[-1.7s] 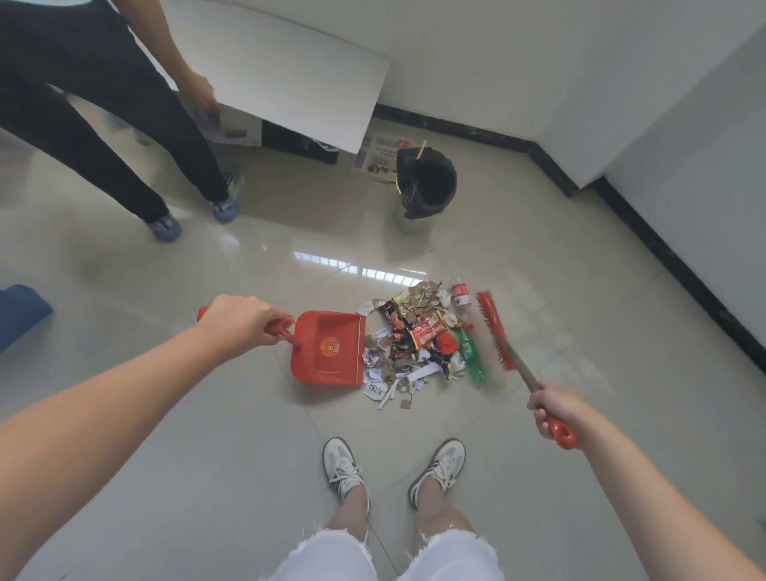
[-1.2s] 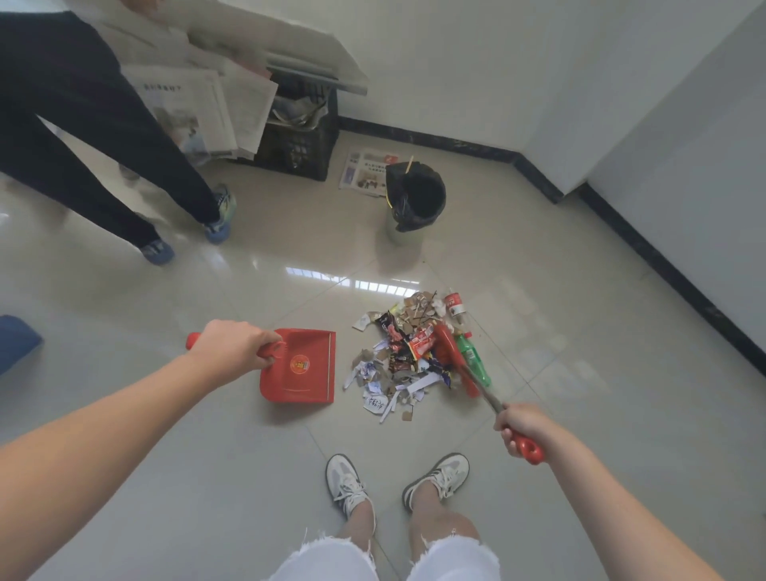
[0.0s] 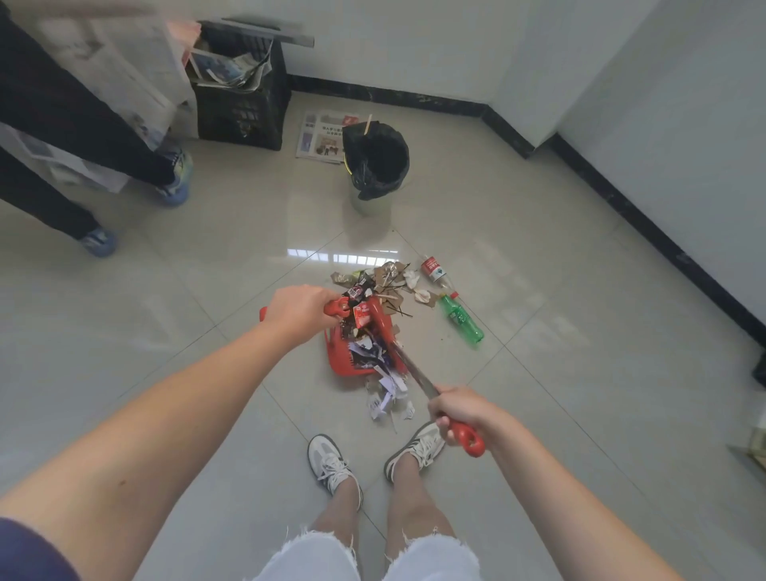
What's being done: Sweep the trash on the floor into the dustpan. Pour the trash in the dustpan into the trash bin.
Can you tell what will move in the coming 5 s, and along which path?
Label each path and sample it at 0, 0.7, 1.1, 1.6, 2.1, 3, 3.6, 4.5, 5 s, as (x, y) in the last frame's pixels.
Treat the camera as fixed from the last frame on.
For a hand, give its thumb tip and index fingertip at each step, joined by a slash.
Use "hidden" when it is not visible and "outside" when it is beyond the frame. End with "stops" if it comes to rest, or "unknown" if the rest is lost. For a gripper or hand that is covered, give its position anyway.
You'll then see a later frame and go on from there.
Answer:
red long-handled dustpan: (351, 345) (363, 348) (356, 355) (408, 297) (474, 251) (543, 90) (462, 50) (428, 63) (401, 65)
red broom with metal handle: (389, 339) (419, 339) (442, 334) (502, 277) (521, 246) (581, 182) (495, 138) (471, 86) (451, 96)
bunch of red and black snack wrappers: (365, 332) (379, 332) (374, 340) (423, 280) (464, 246) (498, 107) (436, 75) (390, 92) (377, 94)
left hand: (335, 313)/(328, 310) (319, 334)/(321, 325) (315, 316)/(313, 303) (363, 235)/(327, 232) (427, 204)/(404, 198) outside/(401, 10) (329, 16)/(321, 49) (275, 135)/(275, 156) (305, 192)/(312, 200)
right hand: (439, 418)/(425, 401) (456, 411)/(446, 386) (515, 411)/(498, 381) (567, 343)/(552, 325) (601, 298)/(589, 288) (634, 213)/(641, 205) (579, 160)/(564, 160) (531, 104)/(536, 93) (519, 115)/(522, 106)

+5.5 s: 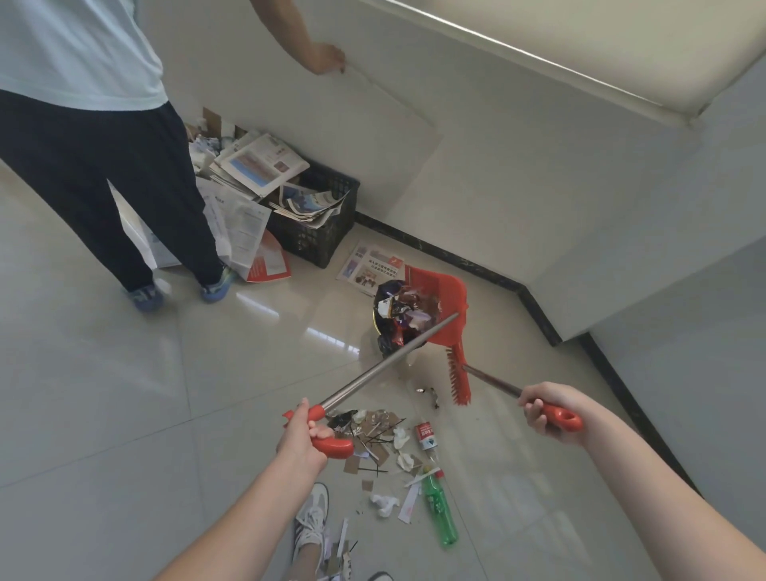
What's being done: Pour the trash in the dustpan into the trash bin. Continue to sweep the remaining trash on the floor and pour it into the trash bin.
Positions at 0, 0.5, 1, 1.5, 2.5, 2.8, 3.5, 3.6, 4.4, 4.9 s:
red long-handled dustpan: (437, 305) (444, 308) (453, 310) (459, 305) (460, 304) (501, 324) (545, 528) (502, 530) (276, 452) (198, 437)
red broom with metal handle: (460, 368) (467, 373) (470, 376) (467, 380) (462, 393) (486, 400) (555, 463) (543, 461) (406, 420) (348, 433)
green plastic bottle: (439, 510) (439, 510) (439, 510) (439, 510) (439, 510) (439, 510) (439, 510) (439, 510) (439, 510) (418, 485)
clear bottle with red label: (426, 438) (426, 438) (426, 438) (426, 438) (426, 438) (426, 438) (426, 438) (426, 438) (404, 464) (389, 482)
left hand: (312, 399)/(314, 414) (318, 410)/(321, 427) (314, 434)/(316, 456) (298, 444)/(300, 461) (306, 439)/(308, 459) (290, 399)/(301, 410) (492, 442)/(432, 426) (471, 463)/(419, 440) (256, 410)/(235, 395) (213, 416)/(197, 405)
right hand: (522, 409)/(526, 404) (533, 416)/(536, 411) (540, 421)/(540, 416) (538, 433)/(538, 426) (529, 449)/(526, 438) (559, 461)/(553, 447) (589, 523)/(587, 514) (577, 523)/(576, 514) (418, 488)/(411, 492) (356, 525)/(360, 507)

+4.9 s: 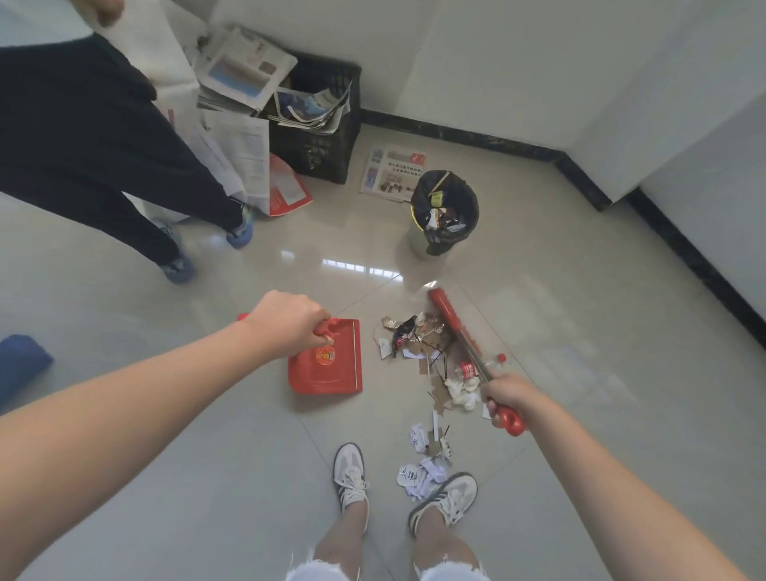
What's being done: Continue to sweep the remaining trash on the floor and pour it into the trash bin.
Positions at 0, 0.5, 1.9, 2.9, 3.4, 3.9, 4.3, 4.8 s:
red long-handled dustpan: (326, 357) (357, 341) (388, 416) (368, 371) (370, 383) (371, 393) (413, 418) (503, 465)
red broom with metal handle: (456, 326) (409, 336) (549, 480) (446, 435) (389, 411) (438, 468) (500, 503) (522, 507)
green plastic bottle: (493, 369) (518, 397) (519, 389) stops
clear bottle with red label: (470, 371) (470, 370) (472, 334) stops
pile of brown cardboard scraps: (429, 341) (387, 345) (381, 387) (382, 380) (383, 386) (387, 389) (426, 393) (472, 386)
bunch of white paper scraps: (424, 473) (424, 473) (424, 473) (412, 472) (389, 459) stops
left hand: (333, 334)/(311, 327) (373, 308)/(355, 303) (360, 378)/(346, 358) (368, 358)/(355, 341) (385, 372)/(374, 356) (368, 357)/(350, 338) (404, 355)/(369, 340) (454, 341)/(400, 334)
right hand: (496, 404)/(486, 389) (428, 420)/(419, 399) outside/(601, 573) (416, 530)/(418, 504) (377, 535)/(392, 489) outside/(435, 571) outside outside

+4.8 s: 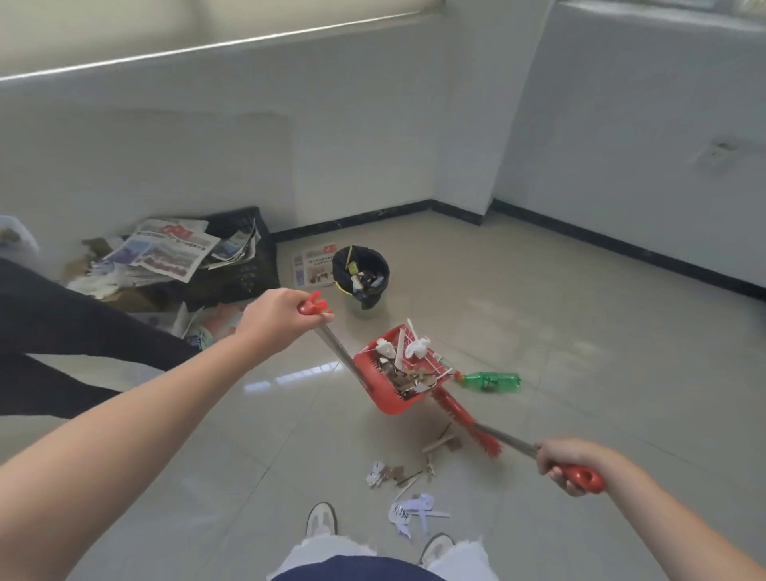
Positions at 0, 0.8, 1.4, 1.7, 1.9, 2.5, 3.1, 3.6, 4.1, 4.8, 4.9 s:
red long-handled dustpan: (399, 370) (372, 230) (354, 211) (359, 218) (357, 226) (350, 227) (355, 214) (353, 196) (414, 171) (478, 269) (471, 297)
red broom with metal handle: (468, 423) (435, 378) (398, 331) (405, 327) (415, 334) (425, 349) (412, 347) (428, 354) (457, 336) (526, 311) (537, 310)
pile of brown cardboard scraps: (406, 365) (385, 259) (369, 261) (365, 265) (363, 269) (360, 269) (363, 275) stops
left hand: (333, 312)/(307, 324) (263, 253)/(261, 268) (257, 275)/(258, 288) (266, 311)/(266, 323) (277, 336)/(279, 344) (300, 335)/(317, 332) (321, 354)/(341, 347) (312, 358)/(332, 354) (293, 325)/(317, 332) (401, 271)/(383, 297) (411, 282)/(392, 305)
right hand: (549, 474)/(539, 462) (517, 394)/(508, 394) (476, 344)/(464, 344) (489, 334)/(471, 331) (498, 340)/(480, 337) (508, 344)/(491, 345) (503, 344)/(484, 339) (520, 351)/(499, 349) (557, 338)/(530, 334) (623, 345)/(598, 334) (618, 348)/(596, 342)

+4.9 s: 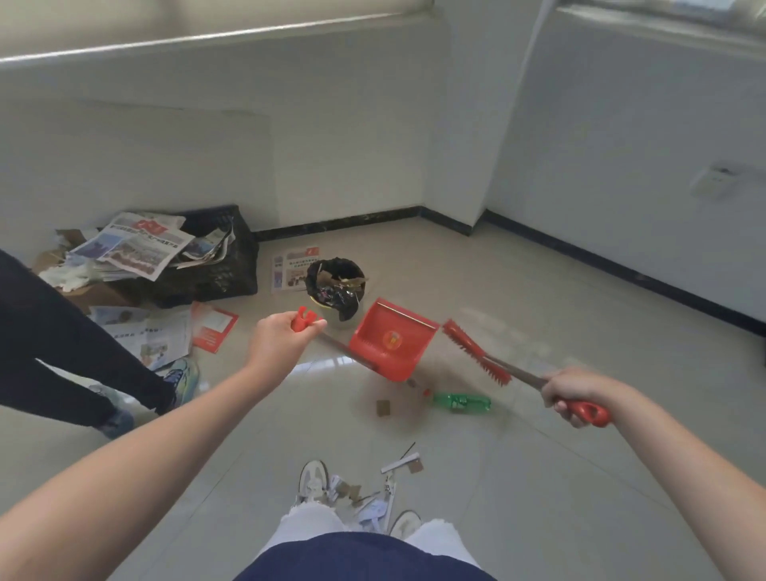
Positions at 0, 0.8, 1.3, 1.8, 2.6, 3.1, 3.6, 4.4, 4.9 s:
red long-handled dustpan: (393, 340) (281, 447) (181, 543) (180, 546) outside outside outside outside outside
red broom with metal handle: (478, 353) (412, 370) (321, 437) (334, 444) (335, 541) outside outside (198, 570) (279, 570)
bunch of white paper scraps: (371, 512) (371, 512) (371, 512) (371, 512) (371, 512) (371, 512) outside outside outside
left hand: (324, 320)/(302, 344) (216, 452)/(202, 450) outside/(86, 568) outside outside (169, 574)/(161, 565) outside/(144, 580) outside outside
right hand: (555, 406)/(537, 395) (475, 450)/(464, 419) (370, 530)/(369, 491) (355, 532)/(356, 527) outside outside outside outside outside

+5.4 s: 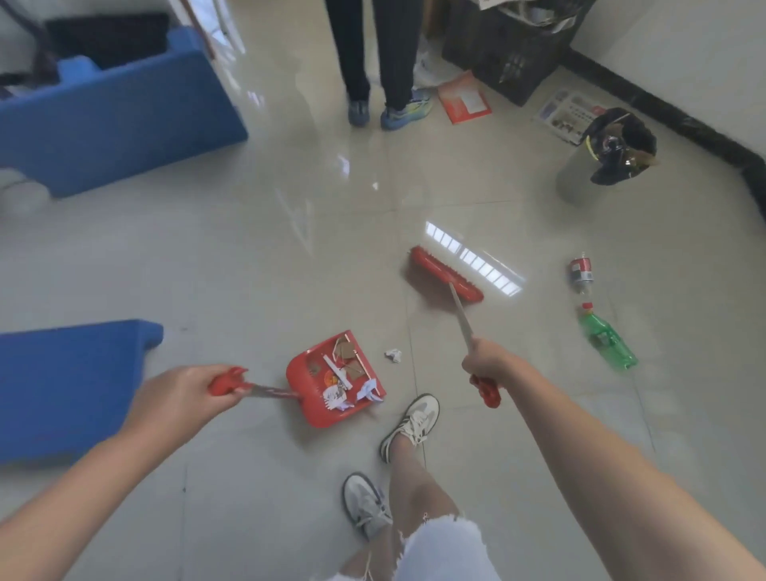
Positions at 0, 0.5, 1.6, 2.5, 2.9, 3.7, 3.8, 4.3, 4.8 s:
red long-handled dustpan: (334, 380) (326, 412) (453, 334) (687, 185) outside outside outside outside outside
red broom with metal handle: (448, 276) (373, 378) (599, 287) outside outside outside outside outside outside
bunch of white paper scraps: (347, 388) (352, 398) (432, 348) (602, 239) (722, 191) outside outside outside outside
left hand: (246, 390)/(246, 379) (285, 412)/(276, 412) (384, 351)/(382, 339) (665, 164)/(651, 163) outside/(764, 23) outside outside (681, 76)/(692, 84) (664, 148)/(688, 148)
right hand: (479, 361)/(469, 350) (432, 498)/(417, 476) (677, 364)/(651, 345) outside outside outside outside outside outside

